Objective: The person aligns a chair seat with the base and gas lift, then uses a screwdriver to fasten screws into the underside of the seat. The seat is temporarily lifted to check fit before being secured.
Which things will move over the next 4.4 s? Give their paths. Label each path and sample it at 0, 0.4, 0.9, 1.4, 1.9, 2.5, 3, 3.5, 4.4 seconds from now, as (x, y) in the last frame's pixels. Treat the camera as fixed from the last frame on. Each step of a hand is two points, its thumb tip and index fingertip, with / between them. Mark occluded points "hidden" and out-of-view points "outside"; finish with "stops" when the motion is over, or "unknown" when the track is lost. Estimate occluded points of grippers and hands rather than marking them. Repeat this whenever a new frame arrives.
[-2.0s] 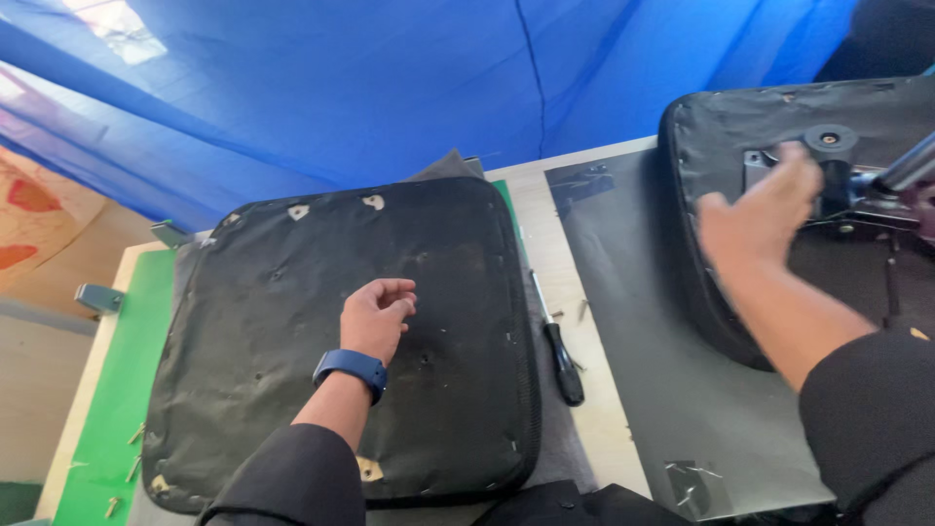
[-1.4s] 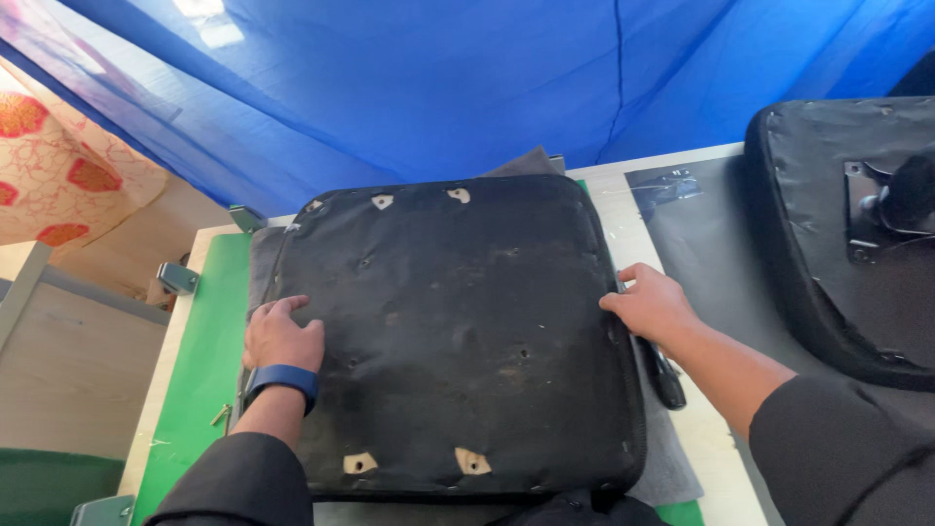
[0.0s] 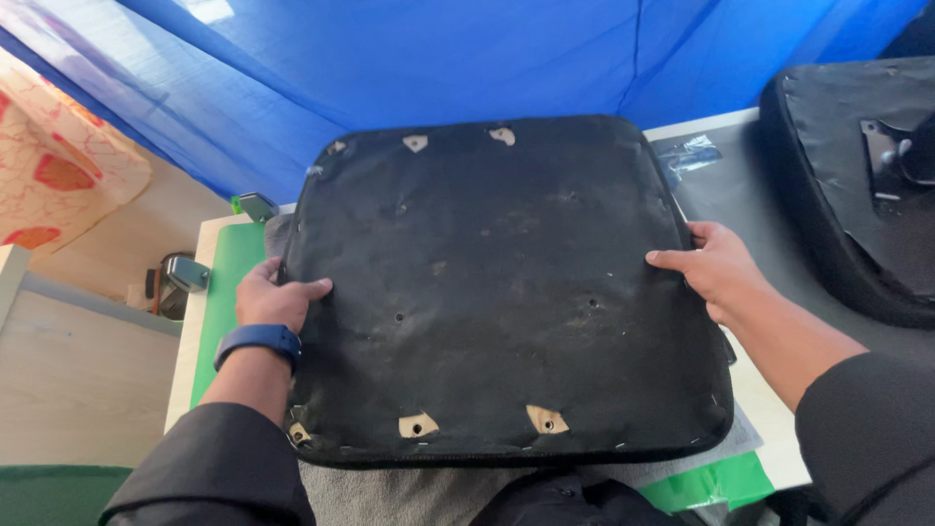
worn black seat cushion with pale patches: (500, 289) (569, 286) (772, 329) outside outside outside outside outside outside
left hand: (325, 283)/(273, 260) (354, 202)/(334, 221) (519, 179)/(485, 188) (702, 188)/(659, 218) outside/(899, 200) outside outside outside outside
right hand: (653, 257)/(673, 231) (755, 283)/(774, 250) outside outside outside outside outside outside outside

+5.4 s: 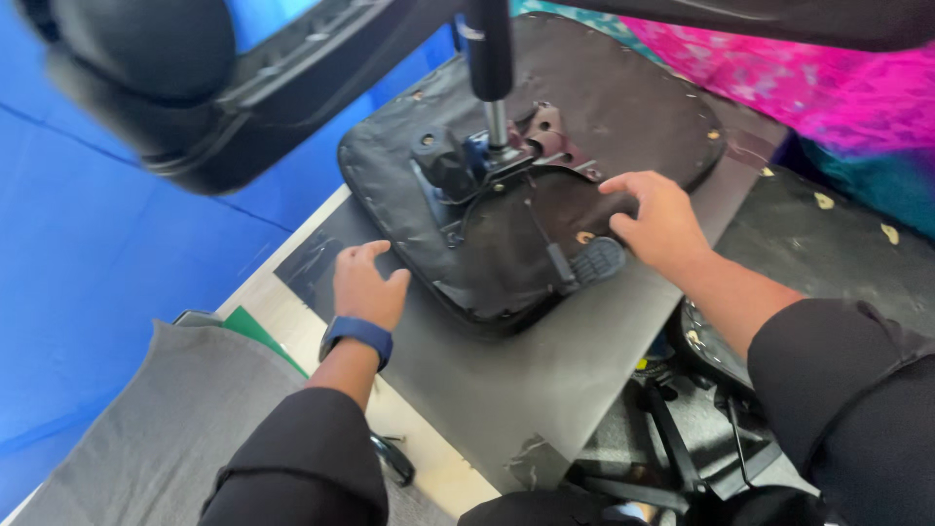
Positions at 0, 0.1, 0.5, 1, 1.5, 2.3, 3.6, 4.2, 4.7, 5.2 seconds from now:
black seat cushion with small tan patches: (526, 161) (526, 161) (555, 173) (560, 186) (553, 203) (517, 161) (526, 152) (542, 163) (547, 166) (533, 164)
wheeled chair base with gas lift and mechanism: (489, 58) (489, 58) (489, 58) (489, 58) (489, 58) (489, 58) (489, 58) (530, 94) (533, 83) (518, 62)
left hand: (403, 271)/(384, 243) (416, 268)/(382, 238) (451, 246)/(408, 221) (446, 249)/(392, 243) (435, 263)/(414, 272) (428, 251)/(408, 260) (455, 278)/(445, 279) (487, 274)/(451, 271) (494, 284)/(458, 280) (481, 287)/(400, 256)
right hand: (620, 218)/(610, 188) (626, 208)/(614, 181) (626, 195)/(629, 153) (640, 171)/(687, 120) (630, 176)/(688, 139) (600, 273)/(601, 208) (590, 246)/(579, 258) (584, 270)/(583, 282) (606, 225)/(596, 263) (604, 191)/(575, 245)

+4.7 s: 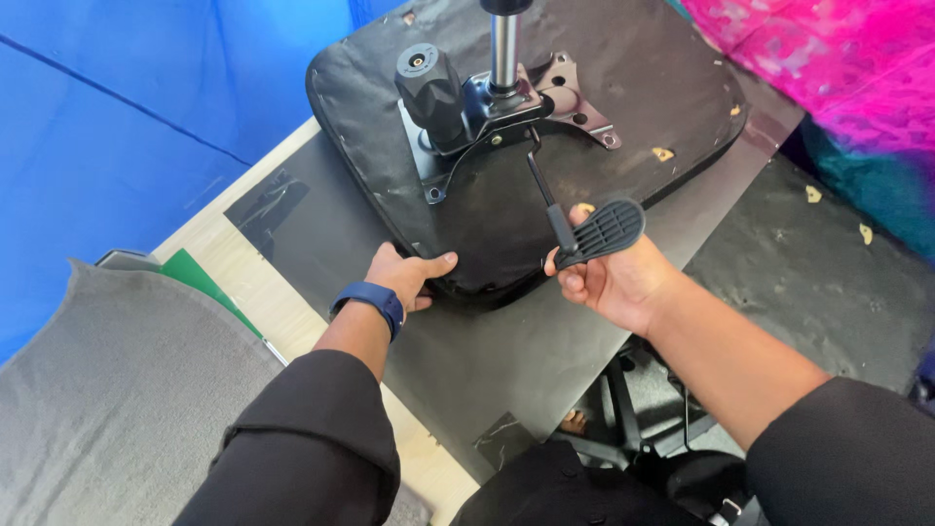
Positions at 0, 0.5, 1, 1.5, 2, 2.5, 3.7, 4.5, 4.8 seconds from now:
black seat cushion with small tan patches: (523, 124) (507, 122) (502, 79) (521, 99) (548, 97) (557, 99) (546, 132) (497, 142) (476, 145)
wheeled chair base with gas lift and mechanism: (505, 15) outside outside outside outside outside outside outside outside
left hand: (454, 256)/(415, 246) (441, 257)/(350, 214) (409, 199)/(341, 179) (411, 220)/(361, 186) (404, 186)/(384, 183) (406, 177)/(363, 179) (414, 185)/(392, 205) (353, 193)/(335, 192) (337, 215)/(323, 211)
right hand: (585, 201)/(569, 245) (587, 163)/(547, 224) (603, 172)/(560, 206) (612, 113)/(612, 135) (637, 95)/(652, 62) (627, 100)/(687, 25) (655, 99)/(683, 92) (628, 99)/(647, 82) (610, 106)/(626, 93)

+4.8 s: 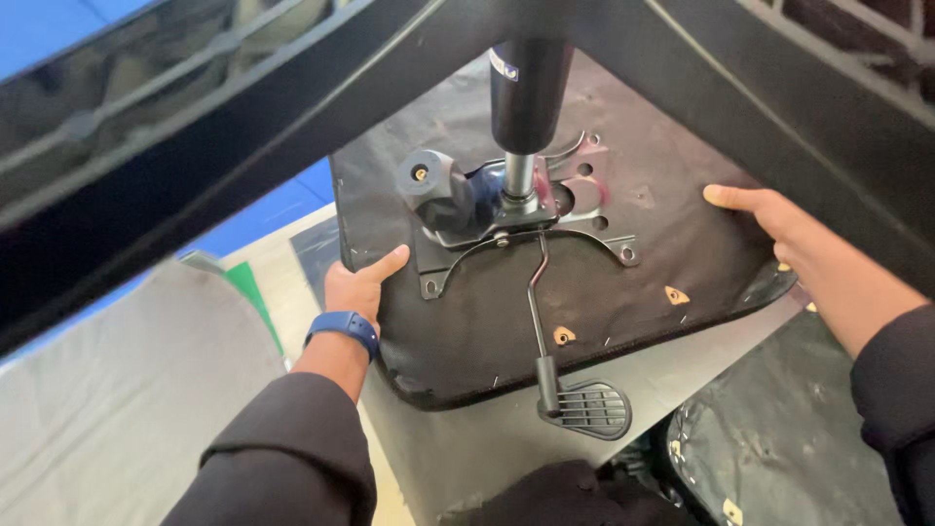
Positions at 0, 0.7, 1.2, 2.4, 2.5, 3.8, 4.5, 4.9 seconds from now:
black seat cushion with small tan patches: (555, 212) (368, 309) (145, 487) (213, 487) (222, 480) (196, 496) outside outside
wheeled chair base with gas lift and mechanism: (526, 95) (167, 250) outside (92, 396) (109, 388) (140, 384) outside outside
left hand: (405, 252)/(390, 243) (253, 375)/(249, 375) outside/(89, 516) outside/(109, 524) outside outside outside outside
right hand: (704, 202)/(723, 190) (533, 204)/(566, 188) (397, 314)/(431, 302) (429, 358)/(470, 348) (432, 361)/(473, 354) (408, 382)/(433, 329) outside/(56, 492) outside

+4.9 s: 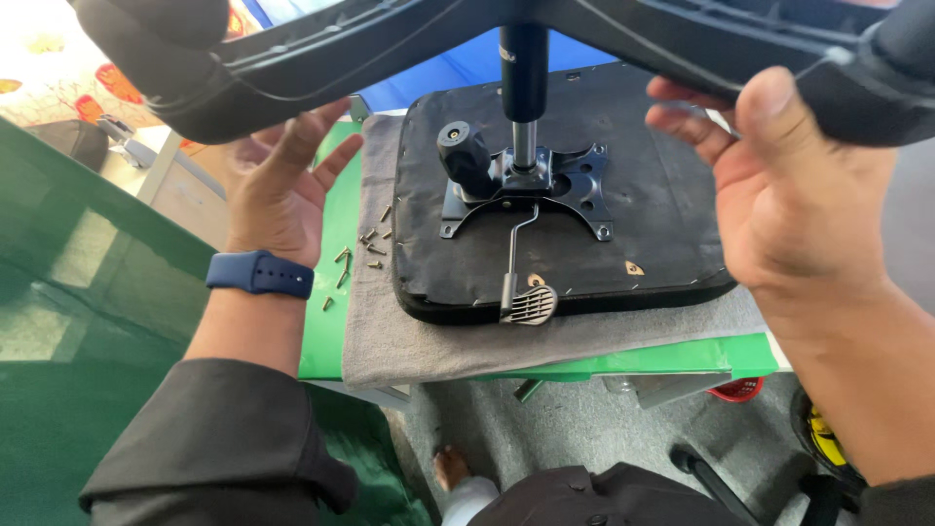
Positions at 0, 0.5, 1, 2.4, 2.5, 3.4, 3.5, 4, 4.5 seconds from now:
wheeled chair base with gas lift and mechanism: (523, 70) (560, 66) (579, 89) (645, 35) (655, 52) (728, 25) (754, 19) outside outside
left hand: (308, 117)/(287, 71) (430, 111)/(420, 63) (455, 123)/(446, 88) (472, 45)/(450, 0) (474, 36)/(465, 16) (594, 14)/outside (637, 4)/outside outside outside
right hand: (765, 105)/(747, 53) outside (692, 70)/(612, 82) (676, 59)/(720, 37) (638, 63)/(698, 33) (680, 51)/(727, 6) (701, 45)/(749, 2) (911, 30)/outside outside

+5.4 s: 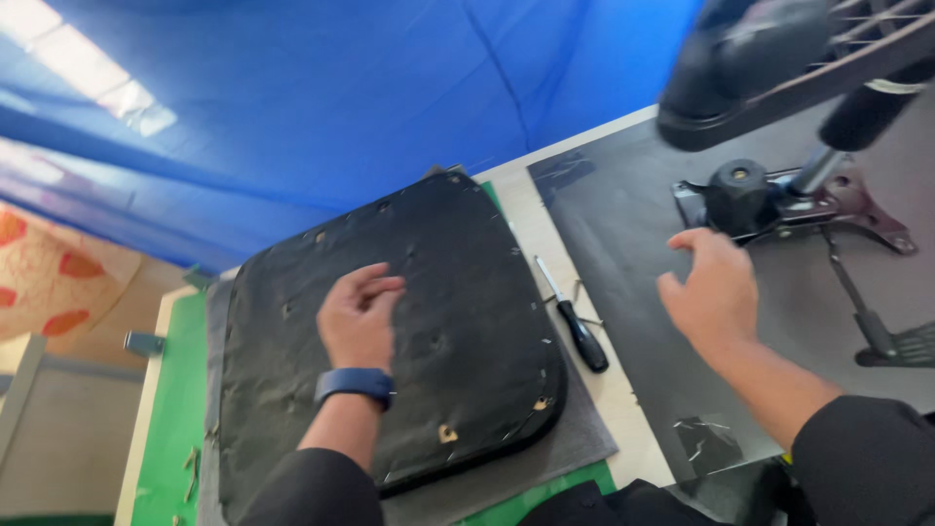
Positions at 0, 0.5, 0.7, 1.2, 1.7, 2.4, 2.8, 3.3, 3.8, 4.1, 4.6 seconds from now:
black seat cushion with small tan patches: (392, 339) (365, 321) (317, 322) (329, 339) (353, 310) (376, 308) (424, 324) (414, 322) (420, 322) (401, 313) (408, 314)
black-handled screwdriver: (574, 321) (574, 321) (574, 321) (574, 321) (574, 321) (574, 321) (574, 321) (606, 252) (584, 258) (577, 256) (557, 251)
left hand: (390, 288)/(381, 265) (270, 379)/(250, 366) (236, 353)/(247, 337) (277, 361)/(275, 364) (278, 360)/(265, 351) (279, 355)/(253, 349) (290, 358)/(262, 351) (282, 355)/(256, 355) (290, 368)/(263, 366) (270, 369)/(267, 365) (277, 368)/(265, 386)
right hand: (668, 273)/(678, 242) (564, 268)/(597, 256) (557, 262)/(600, 262) (533, 290)/(567, 311) (530, 278)/(567, 279) (534, 282)/(581, 287) (631, 269)/(650, 264) (660, 270)/(689, 256) (631, 276)/(664, 264) (637, 275)/(648, 265) (619, 266)/(639, 275)

